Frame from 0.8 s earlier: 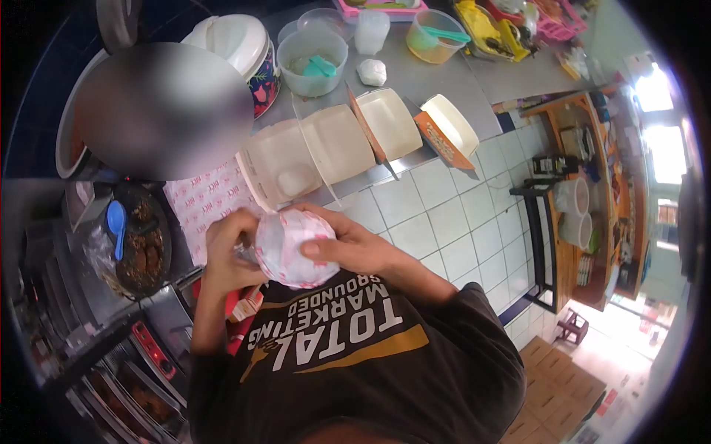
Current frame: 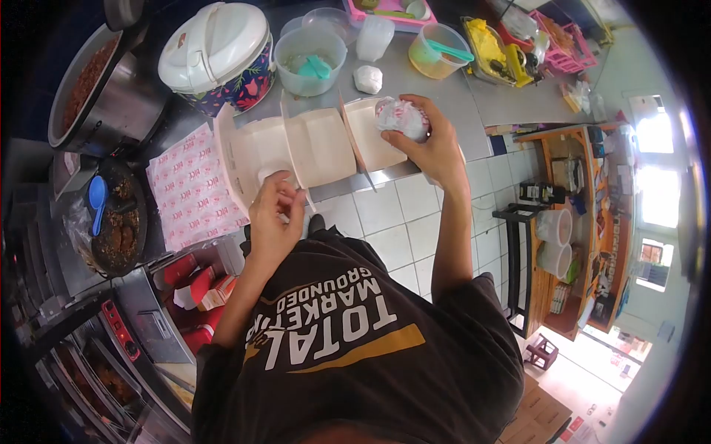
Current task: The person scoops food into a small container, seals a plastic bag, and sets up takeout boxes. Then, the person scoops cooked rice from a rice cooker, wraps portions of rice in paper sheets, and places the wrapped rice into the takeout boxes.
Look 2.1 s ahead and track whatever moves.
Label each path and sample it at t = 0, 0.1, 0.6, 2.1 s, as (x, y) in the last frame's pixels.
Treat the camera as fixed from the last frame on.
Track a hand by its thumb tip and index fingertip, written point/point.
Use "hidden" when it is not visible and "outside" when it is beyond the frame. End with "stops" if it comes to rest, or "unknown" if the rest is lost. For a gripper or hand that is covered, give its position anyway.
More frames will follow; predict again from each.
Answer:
rice portion wrapped in pink-printed white paper: (401, 118) (393, 122) (371, 152) hidden
left hand: (309, 194)/(292, 173) (336, 187)/(320, 162) (361, 152)/(334, 128) (161, 321)/(169, 323)
right hand: (386, 137)/(402, 101) (389, 140)/(398, 100) (377, 162)/(363, 149) (125, 297)/(122, 297)

